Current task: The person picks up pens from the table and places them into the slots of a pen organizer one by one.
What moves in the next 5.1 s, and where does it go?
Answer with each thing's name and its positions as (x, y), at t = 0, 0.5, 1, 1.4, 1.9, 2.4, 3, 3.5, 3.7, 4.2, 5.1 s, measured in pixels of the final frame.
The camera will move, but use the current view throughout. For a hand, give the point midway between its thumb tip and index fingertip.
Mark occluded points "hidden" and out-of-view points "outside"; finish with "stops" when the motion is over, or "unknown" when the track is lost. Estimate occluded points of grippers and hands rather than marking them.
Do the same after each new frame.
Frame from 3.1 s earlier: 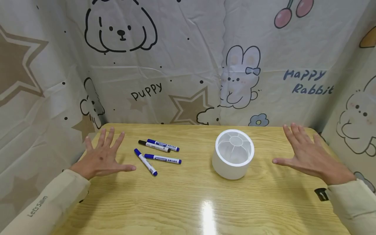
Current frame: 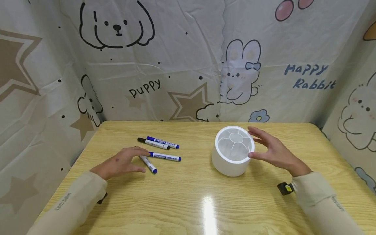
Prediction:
blue-capped white marker: (146, 161) (146, 161) (147, 163) (148, 163) (148, 163) (149, 160) (153, 153) (153, 152) (154, 150) (159, 145) (171, 137)
left hand: (149, 162) (151, 166) (153, 168) (154, 169) (155, 168) (156, 162) (157, 153) (158, 147) (158, 144) (159, 137) (168, 129)
right hand: (246, 140) (244, 141) (243, 141) (243, 142) (243, 143) (242, 146) (243, 148) (243, 148) (243, 149) (243, 149) (243, 145)

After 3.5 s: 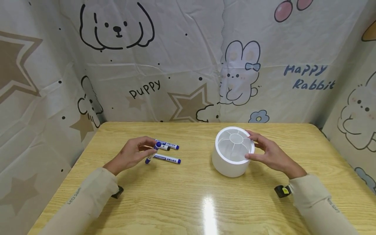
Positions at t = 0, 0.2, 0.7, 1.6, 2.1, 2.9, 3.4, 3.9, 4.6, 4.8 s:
blue-capped white marker: (153, 153) (154, 151) (159, 145) (171, 137) (176, 135) (183, 134) (186, 133) (191, 129) (197, 123) (199, 122)
left hand: (158, 147) (158, 144) (159, 138) (168, 130) (172, 127) (177, 126) (179, 122) (182, 118) (188, 113) (188, 112)

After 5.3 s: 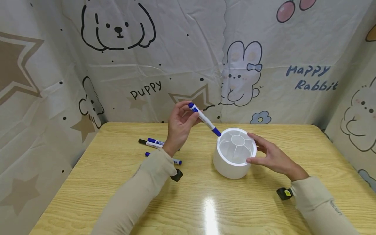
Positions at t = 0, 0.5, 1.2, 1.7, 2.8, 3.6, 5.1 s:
blue-capped white marker: (204, 119) (208, 116) (217, 115) (220, 117) (226, 126) (227, 129) (227, 131)
left hand: (195, 109) (198, 105) (207, 105) (212, 106) (222, 116) (224, 121) (206, 122)

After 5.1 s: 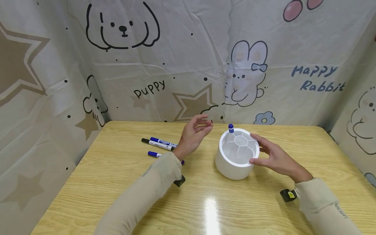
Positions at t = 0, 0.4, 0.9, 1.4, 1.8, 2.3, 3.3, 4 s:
left hand: (209, 122) (203, 126) (196, 129) (192, 132) (185, 135) (179, 143) (173, 148) (171, 148)

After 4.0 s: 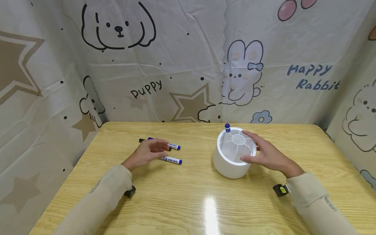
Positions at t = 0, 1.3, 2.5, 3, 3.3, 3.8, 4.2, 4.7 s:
blue-capped white marker: (165, 159) (165, 158) (169, 153) (171, 147) (172, 146) (173, 145) (173, 141) (173, 137)
left hand: (168, 148) (165, 155) (168, 153) (171, 148) (171, 146) (174, 142) (174, 138) (175, 135)

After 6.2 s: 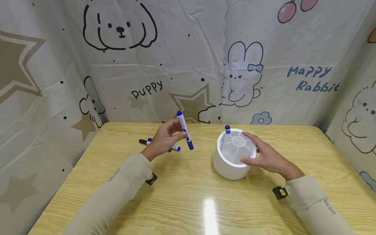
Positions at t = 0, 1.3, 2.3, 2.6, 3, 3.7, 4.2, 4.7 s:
blue-capped white marker: (185, 130) (201, 126) (211, 127) (213, 128) (214, 131) (216, 135) (217, 135) (229, 138)
left hand: (186, 129) (200, 126) (211, 128) (212, 129) (214, 131) (215, 133) stops

